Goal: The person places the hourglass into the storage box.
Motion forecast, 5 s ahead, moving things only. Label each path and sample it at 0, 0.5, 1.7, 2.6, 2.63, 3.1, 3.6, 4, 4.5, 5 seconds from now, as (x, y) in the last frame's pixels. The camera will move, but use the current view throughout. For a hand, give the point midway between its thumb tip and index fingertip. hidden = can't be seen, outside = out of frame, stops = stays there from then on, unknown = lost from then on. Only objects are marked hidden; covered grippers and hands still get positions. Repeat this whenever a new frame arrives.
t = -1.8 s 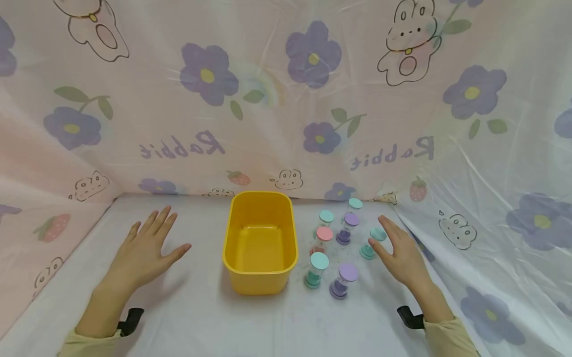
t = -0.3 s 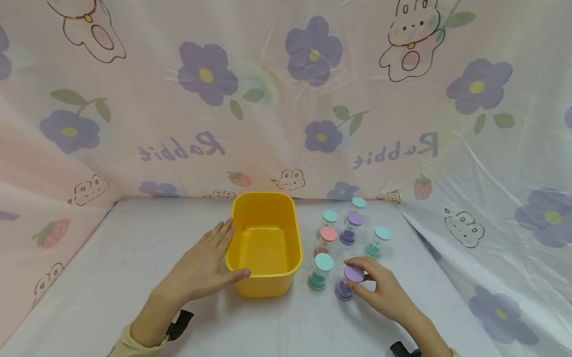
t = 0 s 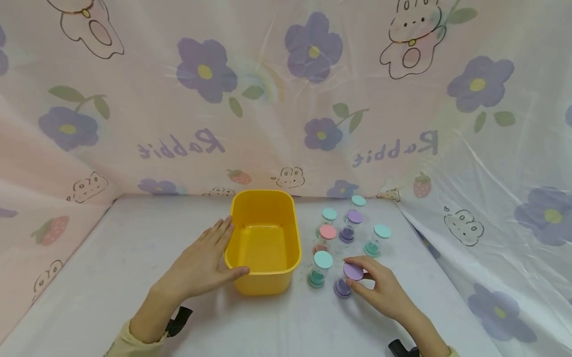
purple hourglass: (348, 281) (347, 278) (344, 228) (295, 212) (292, 212) (270, 214) (257, 216) (252, 220) (248, 224) (248, 224)
right hand: (348, 274) (349, 271) (348, 221) (296, 204) (294, 205) (268, 208) (256, 211) (250, 216) (245, 218) (246, 218)

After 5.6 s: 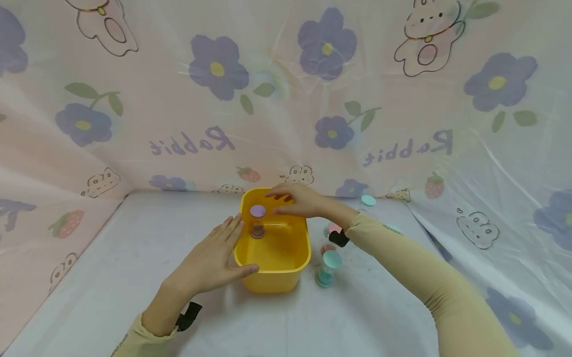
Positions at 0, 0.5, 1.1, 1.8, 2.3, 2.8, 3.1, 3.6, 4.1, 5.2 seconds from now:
teal hourglass: (328, 269) (328, 269) (328, 269) (328, 269) (329, 270) (329, 270) (329, 268) (332, 256) (332, 243) (304, 219)
right hand: (271, 205) (304, 213) (328, 231) (329, 253) (326, 263) (326, 263) (327, 261) (331, 246) (329, 231) (299, 209)

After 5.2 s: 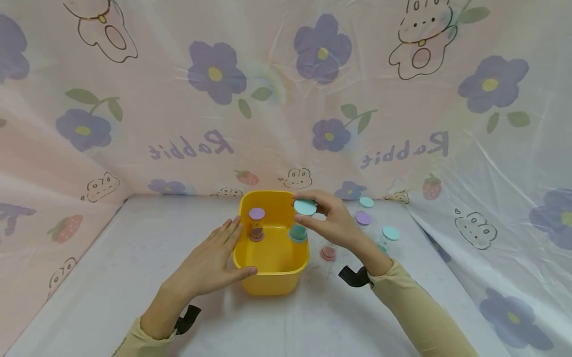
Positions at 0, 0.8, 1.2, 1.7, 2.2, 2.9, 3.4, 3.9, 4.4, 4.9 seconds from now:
teal hourglass: (301, 220) (275, 236) (269, 237) (260, 237) stops
right hand: (296, 210) (267, 232) (263, 234) (255, 233) (251, 235) (255, 232) (265, 225) (292, 212) (326, 210) (339, 220)

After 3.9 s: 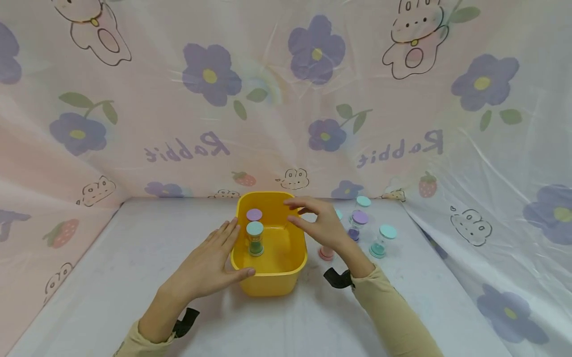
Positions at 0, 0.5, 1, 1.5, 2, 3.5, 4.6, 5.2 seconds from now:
pink hourglass: (329, 245) (329, 245) (329, 245) (329, 242) (330, 243) (326, 226) (305, 211) (277, 229)
right hand: (289, 213) (322, 210) (336, 220) (336, 230) (333, 235) (334, 219) (317, 203) (279, 220)

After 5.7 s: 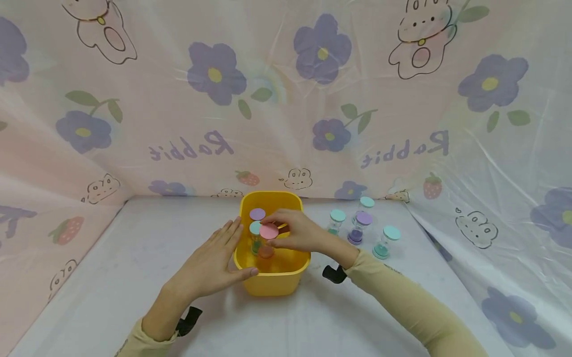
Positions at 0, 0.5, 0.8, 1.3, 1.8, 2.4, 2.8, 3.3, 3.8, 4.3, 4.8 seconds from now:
pink hourglass: (267, 241) (258, 249) (256, 251) stops
right hand: (267, 235) (256, 244) (253, 246) (252, 249) (252, 249) (257, 238) (285, 213) (324, 204) (333, 209) stops

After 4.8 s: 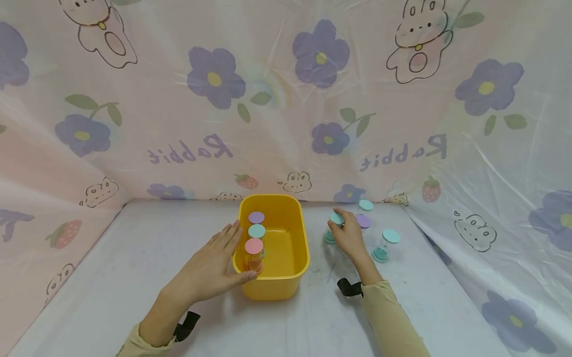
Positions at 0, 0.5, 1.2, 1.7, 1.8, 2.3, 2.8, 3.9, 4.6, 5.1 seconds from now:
teal hourglass: (333, 229) (331, 219) (324, 215) (309, 223) (304, 228) (283, 248) (274, 256) (258, 265) (257, 271) (258, 271)
right hand: (335, 215) (333, 207) (325, 204) (310, 214) (305, 217) (278, 238) (268, 250) (253, 266) (253, 275) (256, 273)

